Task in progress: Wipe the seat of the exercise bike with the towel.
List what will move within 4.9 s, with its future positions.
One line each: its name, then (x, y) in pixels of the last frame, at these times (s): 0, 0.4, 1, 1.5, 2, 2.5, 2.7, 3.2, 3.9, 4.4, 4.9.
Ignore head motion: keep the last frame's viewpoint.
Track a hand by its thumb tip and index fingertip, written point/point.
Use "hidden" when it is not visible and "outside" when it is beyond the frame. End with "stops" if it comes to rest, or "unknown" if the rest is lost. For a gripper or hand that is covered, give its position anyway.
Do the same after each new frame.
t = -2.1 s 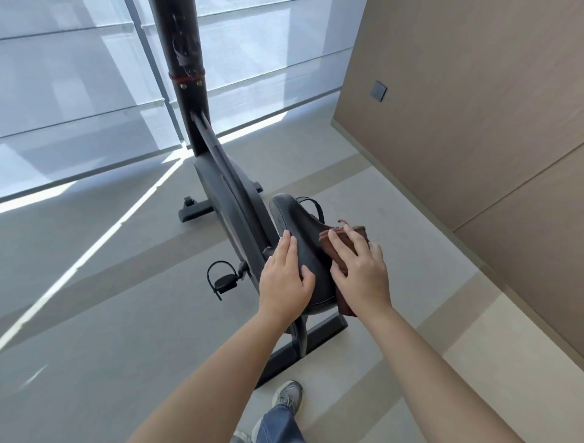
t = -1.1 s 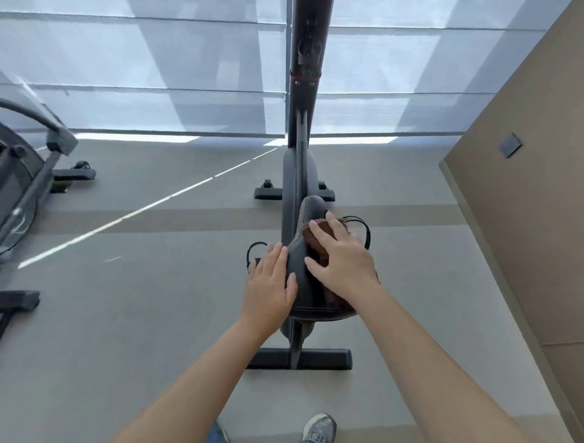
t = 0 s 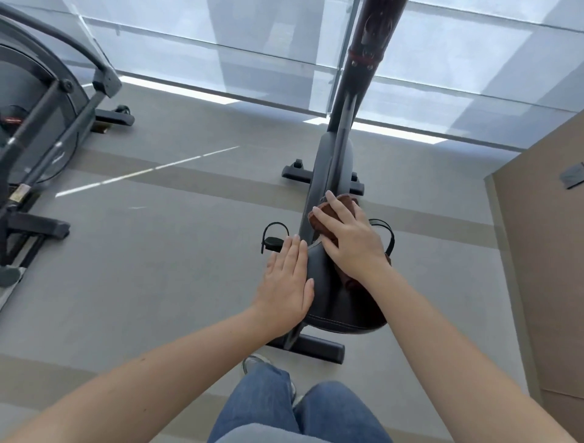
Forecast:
brown towel: (335, 225) (332, 239) (319, 255) (326, 243) (343, 214) (344, 215) (350, 219) (346, 259) (362, 307) (304, 408) outside
left hand: (310, 273)/(301, 236) (306, 273)/(290, 235) (292, 281)/(254, 277) (292, 280)/(260, 270) (296, 280)/(261, 266) (311, 272)/(289, 242) (310, 249)/(294, 217) (297, 272)/(285, 243) (323, 324)/(291, 289) outside/(193, 439) outside
right hand: (321, 231)/(314, 204) (319, 250)/(306, 227) (298, 259)/(272, 247) (302, 259)/(275, 251) (328, 221)/(307, 227) (335, 217)/(326, 196) (343, 221)/(332, 199) (322, 267)/(326, 230) (354, 312)/(345, 272) (288, 406)/(258, 369) outside

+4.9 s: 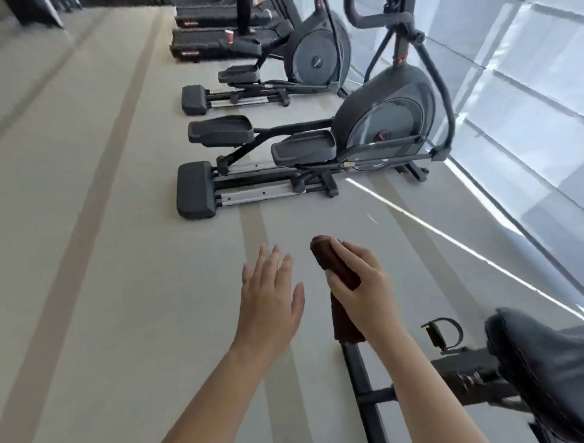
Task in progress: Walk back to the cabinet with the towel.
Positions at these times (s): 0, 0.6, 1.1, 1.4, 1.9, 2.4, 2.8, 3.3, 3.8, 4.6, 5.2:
brown towel: (340, 285) (20, 258) outside outside outside outside outside outside outside outside outside
left hand: (298, 280)/(288, 254) outside outside outside outside outside outside outside outside outside outside
right hand: (328, 273)/(329, 238) (7, 250)/outside outside outside outside outside outside outside outside outside outside

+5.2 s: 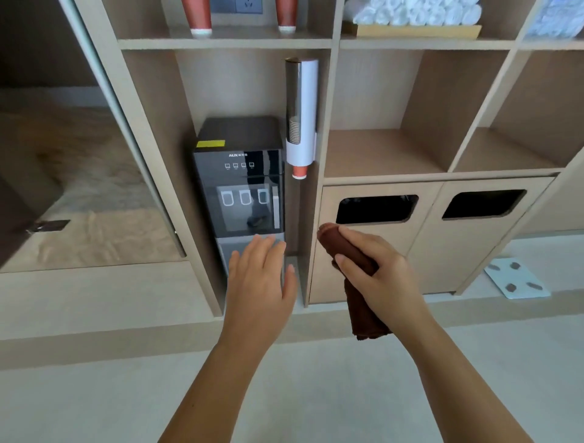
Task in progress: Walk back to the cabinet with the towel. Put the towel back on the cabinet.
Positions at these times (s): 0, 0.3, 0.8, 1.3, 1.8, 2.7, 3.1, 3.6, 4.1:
brown towel: (357, 280) (297, 200) (290, 96) (283, 30) (287, 34) (288, 20) (299, 19) (295, 21) (293, 20)
left hand: (287, 266)/(281, 244) (250, 193)/(247, 178) (257, 101)/(254, 87) (243, 39)/(242, 25) (246, 25)/(244, 17) (267, 33)/(264, 24) (272, 35)/(270, 27) (272, 29)/(271, 27) (263, 38)/(259, 24)
right hand: (338, 255)/(338, 225) (284, 182)/(284, 158) (278, 84)/(278, 63) (273, 12)/outside (272, 16)/(272, 9) (278, 30)/(285, 23) (286, 25)/(295, 21) (282, 26)/(295, 10) (282, 22)/(288, 18)

